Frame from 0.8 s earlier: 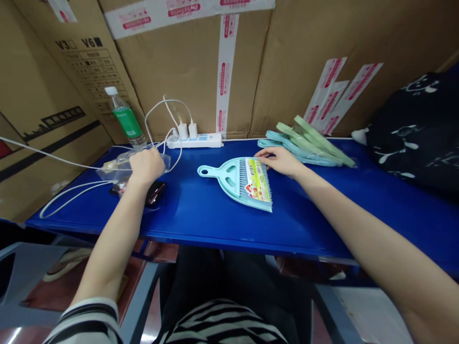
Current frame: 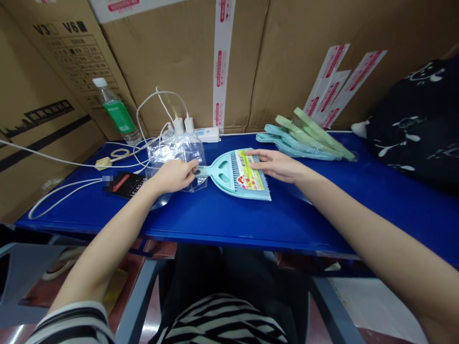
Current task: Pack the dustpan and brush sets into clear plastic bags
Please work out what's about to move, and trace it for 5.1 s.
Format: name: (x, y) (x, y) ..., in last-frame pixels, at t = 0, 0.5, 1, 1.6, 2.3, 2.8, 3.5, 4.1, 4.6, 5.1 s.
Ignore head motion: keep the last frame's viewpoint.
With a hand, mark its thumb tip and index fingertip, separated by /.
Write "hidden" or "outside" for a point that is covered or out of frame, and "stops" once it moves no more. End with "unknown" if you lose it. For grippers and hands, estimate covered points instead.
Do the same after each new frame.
light blue dustpan and brush set: (239, 172) (255, 158) (266, 139) (254, 158) (243, 163) (244, 163) (238, 171) (237, 172) (237, 171) (233, 172)
clear plastic bag: (176, 157) (180, 160) (202, 172) (197, 164) (204, 167) (204, 166) (215, 168) (218, 171) stops
left hand: (189, 174)/(192, 176) (190, 175)/(192, 179) (209, 189)/(213, 191) (200, 169)/(200, 167) (190, 160)/(194, 153) (173, 163)/(177, 164) (195, 169)/(198, 162) (196, 174)/(197, 166) (197, 175)/(198, 165) (193, 173)/(195, 165)
right hand: (247, 166)/(237, 155) (264, 156)/(255, 140) (281, 139)/(276, 120) (264, 154)/(260, 139) (253, 159)/(247, 145) (255, 158)/(250, 145) (249, 164)/(244, 151) (245, 171)/(241, 157) (246, 165)/(239, 158) (250, 160)/(245, 157)

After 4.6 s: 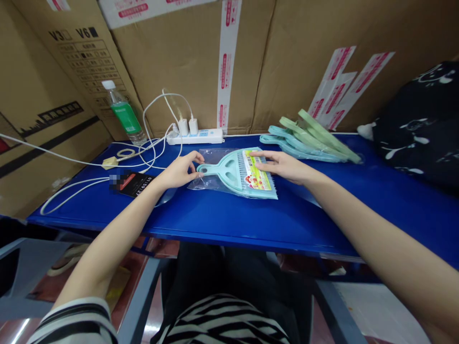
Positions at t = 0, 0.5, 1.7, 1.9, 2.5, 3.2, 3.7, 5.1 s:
light blue dustpan and brush set: (241, 172) (237, 172) (236, 174) (236, 174) (235, 174) (235, 176) (235, 176) (230, 172)
clear plastic bag: (223, 171) (224, 171) (225, 174) (226, 174) (227, 174) (230, 176) (230, 176) (241, 176)
left hand: (201, 175)/(203, 165) (197, 173)/(199, 165) (200, 173)/(201, 165) (200, 173)/(201, 165) (197, 172)/(200, 164) (198, 170)/(201, 163) (197, 170)/(201, 163) (193, 169)/(196, 162)
right hand: (250, 165)/(242, 158) (254, 161)/(249, 158) (259, 164)/(257, 158) (259, 165)/(257, 158) (259, 171)/(259, 159) (247, 169)/(243, 165) (259, 162)/(256, 164) (266, 168)/(258, 151)

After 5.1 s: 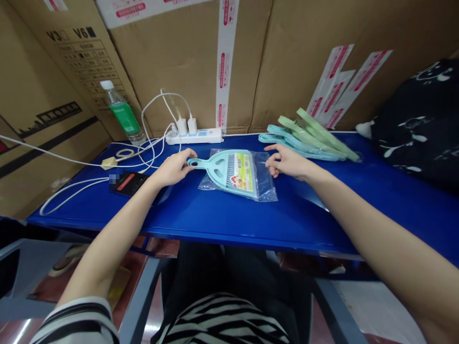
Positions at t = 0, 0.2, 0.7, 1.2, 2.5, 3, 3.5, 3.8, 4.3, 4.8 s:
left hand: (192, 168)/(195, 161) (190, 167)/(195, 162) (213, 179)/(213, 177) (211, 178)/(211, 181) (217, 190)/(219, 184) (217, 187)/(218, 188) (212, 187)/(216, 192) (209, 188)/(215, 193) (213, 207)/(217, 191) (212, 188)/(215, 191)
right hand: (265, 167)/(256, 150) (266, 169)/(254, 155) (259, 160)/(253, 156) (271, 170)/(265, 165) (257, 188)/(265, 177) (247, 196)/(252, 189) (243, 188)/(248, 191) (243, 190)/(247, 190) (244, 192)/(245, 195) (259, 202)/(261, 200)

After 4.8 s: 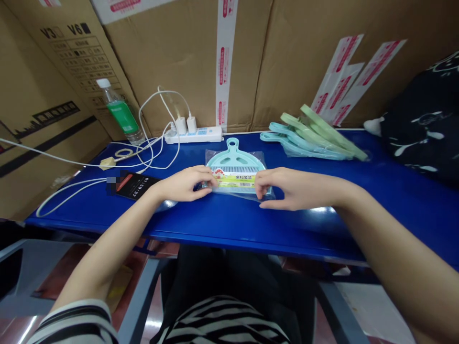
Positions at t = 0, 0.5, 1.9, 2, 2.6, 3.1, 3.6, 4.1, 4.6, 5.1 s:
left hand: (211, 190)/(215, 193) (214, 182)/(214, 187) (210, 175)/(223, 178) (212, 175)/(225, 178) (214, 177)/(225, 178) (195, 171)/(209, 177) (206, 176)/(202, 182) stops
right hand: (260, 204)/(263, 203) (258, 185)/(263, 187) (264, 177)/(255, 172) (262, 175)/(252, 169) (238, 184)/(233, 183) (255, 181)/(271, 189) (256, 178)/(266, 182) (265, 178)/(258, 177) (253, 175)/(261, 179) (249, 177)/(267, 180)

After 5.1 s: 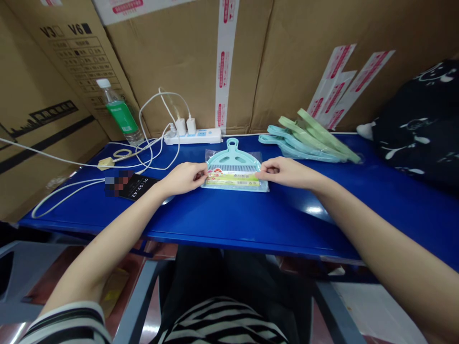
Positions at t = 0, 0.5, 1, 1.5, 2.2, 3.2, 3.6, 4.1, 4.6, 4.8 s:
left hand: (203, 178)/(202, 182) (203, 179)/(204, 182) (207, 178)/(222, 181) (217, 182)/(227, 179) (196, 172)/(210, 179) (214, 178)/(222, 175) (207, 178)/(219, 178) (195, 170)/(204, 179) (196, 172)/(204, 173) (199, 167)/(204, 162)
right hand: (248, 178)/(266, 181) (256, 178)/(264, 179) (254, 174)/(244, 177) (249, 182)/(232, 181) (270, 171)/(255, 183) (249, 179)/(234, 177) (257, 177)/(240, 183) (263, 172)/(258, 182) (266, 168)/(251, 175) (259, 161)/(248, 153)

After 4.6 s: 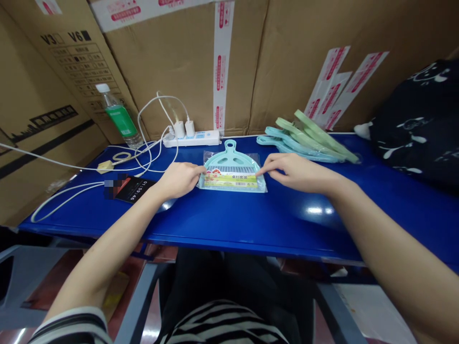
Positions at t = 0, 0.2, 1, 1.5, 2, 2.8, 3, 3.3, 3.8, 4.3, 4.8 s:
light blue dustpan and brush set: (232, 169) (232, 170) (234, 163) (230, 170) (228, 169) (225, 168) (219, 166) (215, 163) (210, 162) stops
clear plastic bag: (232, 172) (232, 173) (235, 166) (231, 172) (230, 171) (226, 170) (220, 168) (217, 165) (211, 164) stops
stack of bagged green and blue dustpan sets: (308, 140) (308, 140) (308, 140) (308, 140) (308, 140) (306, 141) (306, 141) (299, 143) (276, 156) (272, 159) (271, 159)
left hand: (194, 174)/(203, 175) (197, 169)/(202, 164) (210, 183)/(218, 185) (223, 204)/(208, 191) (214, 194)/(203, 188) (213, 194)/(214, 193) (209, 193)/(211, 189) (204, 186)/(207, 183) stops
right hand: (264, 170)/(250, 177) (257, 163)/(247, 155) (256, 156)/(245, 149) (254, 166)/(248, 168) (290, 135)/(308, 111) (284, 151)/(294, 142) (280, 150)/(292, 145) (280, 155)/(287, 148) (260, 170)/(265, 161) (254, 173)/(261, 162) (244, 180)/(254, 155)

